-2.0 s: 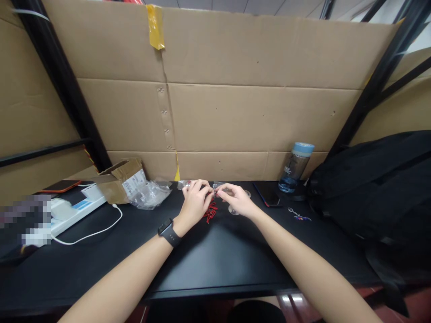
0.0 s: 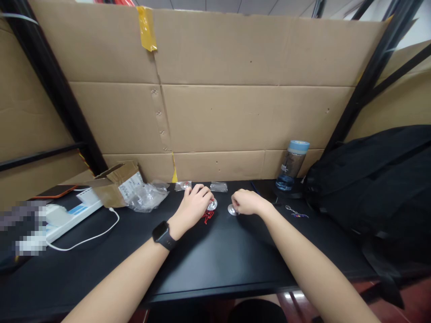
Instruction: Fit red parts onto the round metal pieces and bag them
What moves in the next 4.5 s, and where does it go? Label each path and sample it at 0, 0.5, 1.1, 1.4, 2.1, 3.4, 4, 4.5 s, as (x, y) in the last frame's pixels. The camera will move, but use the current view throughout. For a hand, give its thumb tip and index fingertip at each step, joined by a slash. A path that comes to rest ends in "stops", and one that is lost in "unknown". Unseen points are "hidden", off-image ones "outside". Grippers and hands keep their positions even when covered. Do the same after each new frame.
round metal piece with red stem: (212, 205) (216, 201) (210, 192) (207, 190) (211, 190) (236, 180) (237, 186) (236, 186)
round metal piece with red stem: (233, 209) (224, 204) (223, 188) (219, 188) (213, 190) (239, 181) (240, 186) (239, 186)
small clear plastic bag: (219, 187) (219, 187) (219, 187) (219, 187) (219, 187) (219, 187) (219, 189) (223, 196)
left hand: (211, 200)/(212, 200) (212, 196)/(214, 196) (207, 189)/(208, 190) (205, 186)/(206, 189) (211, 190)/(210, 190) (210, 196)/(211, 186) (224, 203)/(225, 199) (222, 203)/(223, 201)
right hand: (239, 206)/(237, 209) (230, 200)/(230, 203) (228, 187)/(228, 190) (224, 188)/(225, 190) (214, 193)/(216, 193) (234, 186)/(230, 175) (238, 193)/(232, 182) (238, 192)/(233, 183)

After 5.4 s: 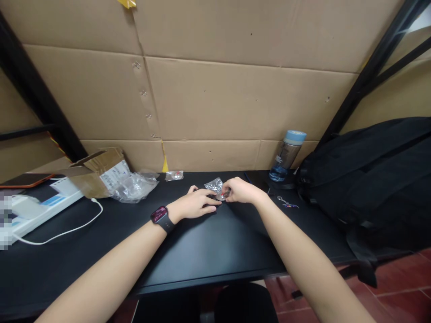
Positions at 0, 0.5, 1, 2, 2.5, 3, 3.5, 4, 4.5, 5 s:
round metal piece with red stem: (223, 193) (219, 189) (218, 188) (216, 185) (215, 184) (214, 184) (214, 183) (212, 182) (203, 181) (198, 180)
small clear plastic bag: (214, 188) (215, 191) (216, 191) (216, 185) (216, 190) (215, 185) (213, 183) (211, 182) (203, 181) (197, 181)
left hand: (217, 209)/(224, 206) (215, 210)/(222, 205) (208, 199)/(213, 201) (207, 187)/(208, 183) (212, 194)/(213, 192) (213, 191)/(212, 188) (210, 183)/(210, 183) (209, 183)/(208, 185) (200, 183)/(198, 181) (189, 180)/(192, 178)
right hand: (228, 201)/(225, 197) (220, 192)/(221, 186) (219, 189)/(218, 183) (225, 186)/(223, 175) (224, 194)/(219, 190) (221, 182)/(219, 185) (218, 181)/(216, 182) (218, 186)/(215, 180) (219, 183)/(218, 172) (222, 181)/(220, 170)

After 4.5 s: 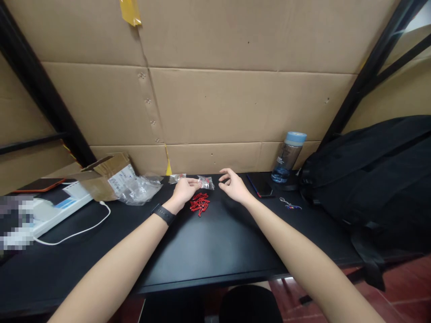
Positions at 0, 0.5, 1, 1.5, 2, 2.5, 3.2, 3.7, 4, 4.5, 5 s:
round metal piece with red stem: (205, 183) (200, 183) (201, 178) (196, 177) stops
small clear plastic bag: (205, 183) (199, 183) (200, 178) (193, 176) stops
round metal piece: hidden hidden hidden (237, 186) (237, 186) (238, 186) (216, 179) stops
small red plastic part: hidden hidden hidden hidden (194, 192) (196, 187) (208, 183) (208, 181) (208, 181) (209, 181) (213, 182)
left hand: (203, 186)/(201, 184) (192, 182)/(194, 180) (204, 185)/(206, 184) (198, 188)/(199, 188) (200, 195)/(199, 196) (197, 188)/(197, 191) (208, 184)/(208, 183) (207, 182)/(209, 182) (208, 182)/(209, 181) (207, 182)/(208, 182) (211, 184)/(211, 184)
right hand: (221, 185)/(219, 174) (224, 183)/(222, 172) (225, 182)/(223, 173) (234, 190)/(231, 181) (237, 191)/(233, 183) (237, 191)/(234, 183) (217, 189)/(216, 174) (210, 190)/(211, 175) (210, 189)/(212, 175) (210, 190)/(214, 177) (215, 184)/(215, 187)

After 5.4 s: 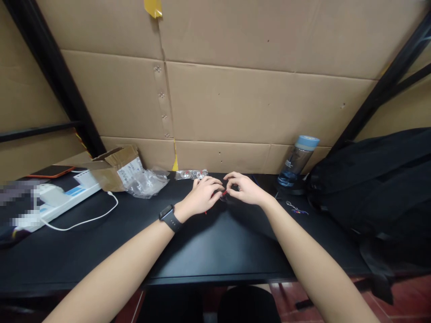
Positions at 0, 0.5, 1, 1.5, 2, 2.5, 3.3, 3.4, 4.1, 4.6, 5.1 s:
round metal piece: (225, 193) (229, 207) stops
round metal piece: hidden hidden (242, 188) (242, 188) (243, 187) (245, 185) (226, 178) (221, 179) stops
small red plastic part: (225, 191) (230, 201) stops
small red plastic part: hidden hidden (203, 193) (198, 191) (201, 189) (213, 191) (219, 184) (218, 183) (215, 180) (216, 180) (220, 181)
left hand: (223, 192)/(225, 194) (202, 189)/(203, 190) (205, 192)/(209, 192) (196, 191)/(201, 192) (198, 187)/(197, 190) (213, 191)/(209, 192) (217, 184)/(216, 187) (217, 182)/(217, 184) (214, 180)/(215, 181) (213, 181)/(216, 180) (217, 183)/(217, 183)
right hand: (228, 191)/(228, 193) (233, 199)/(231, 200) (244, 192)/(238, 183) (244, 191)/(240, 187) (245, 189)/(241, 185) (245, 192)/(242, 186) (227, 187)/(225, 175) (222, 189)/(221, 174) (218, 189)/(220, 174) (217, 190)/(220, 175) (222, 183)/(221, 186)

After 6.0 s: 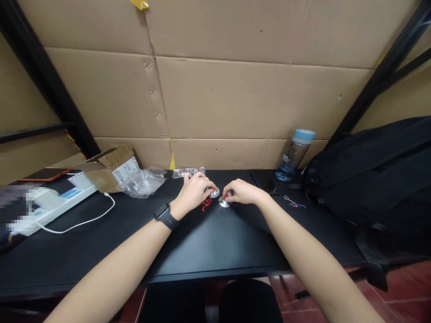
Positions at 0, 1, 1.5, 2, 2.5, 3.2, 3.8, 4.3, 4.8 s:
round metal piece: (224, 202) (225, 170) (217, 179) (217, 181) (223, 178) (239, 181) (243, 190) (240, 193) (236, 194)
round metal piece: (214, 193) (207, 177) (215, 179) (215, 181) (221, 178) (237, 181) (241, 190) (237, 193) (234, 194)
small red plastic part: (224, 197) (229, 168) (220, 178) hidden hidden hidden hidden hidden hidden
small red plastic part: (212, 189) (205, 176) (212, 178) (211, 179) (215, 177) hidden hidden hidden hidden
small clear plastic bag: hidden hidden hidden hidden (156, 174) (230, 194) (232, 197) (227, 191) (225, 192)
left hand: (213, 189)/(216, 192) (208, 176)/(206, 176) (214, 178)/(213, 179) (213, 180)/(213, 182) (157, 179)/(160, 170) (230, 201)/(230, 203) (231, 225)/(237, 211) (235, 222)/(239, 208) (234, 220)/(238, 207)
right hand: (228, 201)/(225, 200) (230, 169)/(229, 171) (219, 177)/(219, 176) (219, 177)/(217, 173) (222, 179)/(222, 171) (240, 189)/(239, 183) (248, 201)/(244, 196) (247, 206)/(243, 200) (239, 205)/(235, 199)

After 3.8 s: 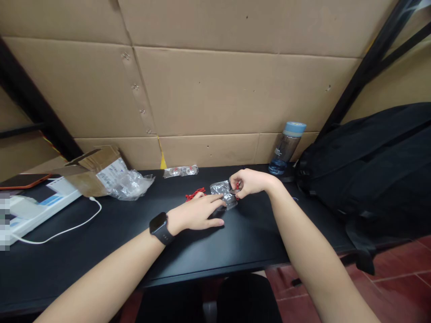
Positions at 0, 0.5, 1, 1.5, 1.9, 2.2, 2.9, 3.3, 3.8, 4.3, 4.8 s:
round metal piece: (235, 186) (232, 190) (229, 191) (224, 189) (223, 186) (221, 187) (222, 186) (222, 186) (222, 191) (219, 187) (211, 177)
round metal piece: (233, 186) (230, 190) (227, 191) (223, 189) (221, 186) (219, 187) (220, 186) (220, 186) (220, 191) (218, 187) (210, 177)
small clear plastic bag: (224, 194) (219, 188) (217, 189) (215, 189) (215, 190) (219, 191) (218, 184) (221, 186) (221, 190) (218, 187) (211, 177)
left hand: (223, 222)/(230, 208) (227, 219)/(232, 204) (226, 217)/(231, 204) (226, 217)/(230, 203) (224, 213)/(229, 204) (221, 211)/(226, 205) (209, 186)/(208, 187) (210, 187)/(213, 181) (210, 196)/(219, 191) (215, 190)/(212, 190) (207, 177)/(203, 179)
right hand: (240, 197)/(237, 192) (240, 202)/(236, 196) (232, 201)/(228, 195) (228, 196)/(223, 188) (224, 193)/(219, 185) (219, 187)/(218, 178) (229, 187)/(230, 186) (231, 188)/(226, 177) (232, 194)/(227, 191) (222, 186)/(225, 190) (212, 181)/(212, 171)

